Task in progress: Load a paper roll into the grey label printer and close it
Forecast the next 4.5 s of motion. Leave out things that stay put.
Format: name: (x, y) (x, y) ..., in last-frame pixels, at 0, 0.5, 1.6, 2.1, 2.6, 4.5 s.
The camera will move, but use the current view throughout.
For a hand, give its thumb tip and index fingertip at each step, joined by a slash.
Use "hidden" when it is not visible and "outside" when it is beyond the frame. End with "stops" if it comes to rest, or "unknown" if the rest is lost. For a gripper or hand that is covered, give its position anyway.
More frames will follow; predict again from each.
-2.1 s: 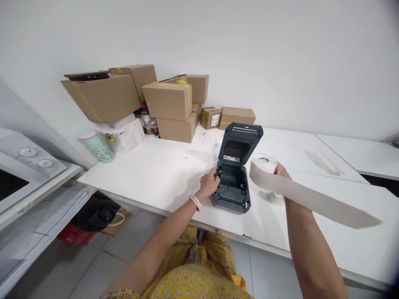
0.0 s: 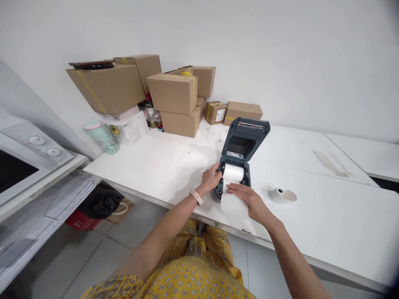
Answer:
grey label printer with hinged lid: (236, 162) (236, 162) (236, 162) (236, 162) (236, 162) (236, 177)
left hand: (220, 173)/(220, 164) (220, 173)/(221, 164) (220, 173)/(220, 164) (220, 173)/(221, 163) (220, 173)/(219, 164) (229, 184)/(221, 174)
right hand: (234, 201)/(225, 192) (234, 206)/(223, 190) (240, 216)/(224, 194) (223, 208)/(222, 195) (225, 210)/(219, 195) (247, 190)/(254, 179)

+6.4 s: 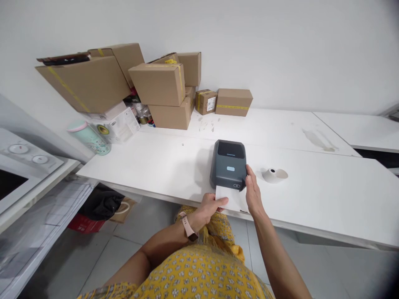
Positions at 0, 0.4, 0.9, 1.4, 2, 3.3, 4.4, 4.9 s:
grey label printer with hinged lid: (229, 164) (230, 163) (230, 163) (230, 164) (230, 161) (231, 147) stops
large white paper roll: (228, 159) (228, 159) (228, 159) (228, 159) (228, 159) (228, 159) (228, 157) (270, 154)
left hand: (231, 198)/(227, 203) (218, 191)/(214, 187) (217, 176)/(213, 164) (216, 177)/(211, 165) (217, 182)/(210, 168) (217, 162)/(212, 155) (214, 164)/(216, 162) (214, 163)/(216, 163)
right hand: (249, 176)/(248, 166) (236, 176)/(231, 170) (252, 177)/(252, 164) (249, 179)/(250, 168) (230, 177)/(229, 168) (253, 101)/(259, 91) (230, 165)/(220, 143) (273, 157)/(268, 144)

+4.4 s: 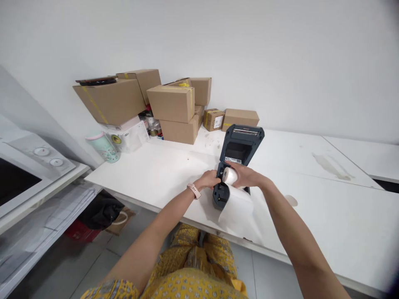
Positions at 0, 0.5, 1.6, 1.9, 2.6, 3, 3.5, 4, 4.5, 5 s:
large white paper roll: (233, 176) (276, 177) (256, 179) stops
small white paper roll: hidden hidden (286, 194) (268, 190) (234, 183) (235, 183) (234, 185) stops
left hand: (218, 182)/(220, 180) (218, 181)/(220, 181) (219, 181)/(221, 180) (219, 181)/(221, 180) (219, 181)/(219, 175) (219, 180)/(222, 177) (221, 182)/(228, 188) (219, 192)/(225, 200) (227, 204)/(227, 206) (225, 202)/(227, 205)
right hand: (234, 185)/(225, 161) (279, 182)/(274, 166) (286, 196)/(277, 193) unknown

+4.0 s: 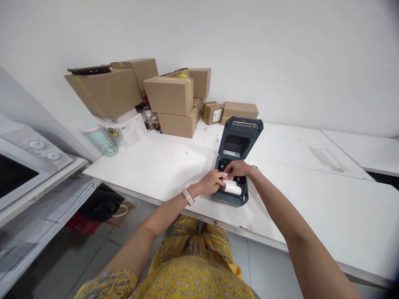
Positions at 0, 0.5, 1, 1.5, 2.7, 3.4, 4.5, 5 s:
grey label printer with hinged lid: (234, 159) (234, 159) (234, 159) (234, 159) (234, 159) (234, 159) (233, 175) (233, 174)
left hand: (217, 184)/(223, 191) (225, 195)/(224, 197) (223, 193)/(225, 196) (226, 198)/(226, 198) (233, 205)/(235, 195) (228, 200)/(235, 199) (221, 196)/(227, 182) (217, 189)/(220, 186)
right hand: (227, 179)/(225, 175) (227, 180)/(225, 175) (227, 179)/(226, 175) (227, 179)/(223, 173) (227, 178)/(225, 175) (270, 115)/(266, 111) (250, 197)/(240, 186) (251, 194)/(241, 186)

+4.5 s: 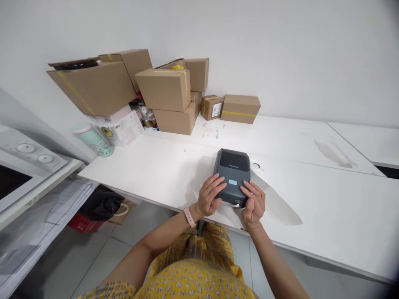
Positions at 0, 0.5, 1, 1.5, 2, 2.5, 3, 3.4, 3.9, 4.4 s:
grey label printer with hinged lid: (233, 176) (233, 175) (231, 176) (231, 176) (231, 176) (234, 172) (234, 166) (234, 162) (234, 166) (233, 166)
small white paper roll: (227, 176) (227, 176) (227, 176) (227, 176) (227, 176) (227, 176) (227, 176) (229, 176) (228, 178) (239, 148)
left hand: (220, 200)/(226, 185) (216, 192)/(219, 189) (225, 200)/(230, 210) (226, 204)/(224, 214) (216, 200)/(217, 209) (213, 168)/(214, 159) (221, 172)/(216, 163) (221, 172)/(217, 163) (222, 172)/(218, 165) (218, 172)/(218, 164)
right hand: (251, 200)/(241, 189) (253, 197)/(241, 188) (247, 201)/(239, 189) (239, 194)/(233, 185) (238, 193)/(235, 182) (260, 164)/(270, 147) unknown

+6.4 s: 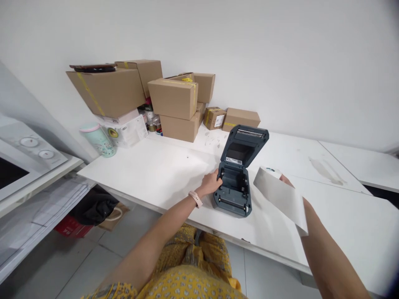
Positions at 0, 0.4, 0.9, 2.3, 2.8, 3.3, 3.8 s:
large white paper roll: (240, 179) (233, 178) stops
left hand: (220, 179)/(221, 170) (219, 178)/(221, 172) (219, 178)/(219, 170) (219, 179)/(221, 171) (219, 179)/(221, 171) (250, 141)/(253, 123) (253, 167)/(255, 159)

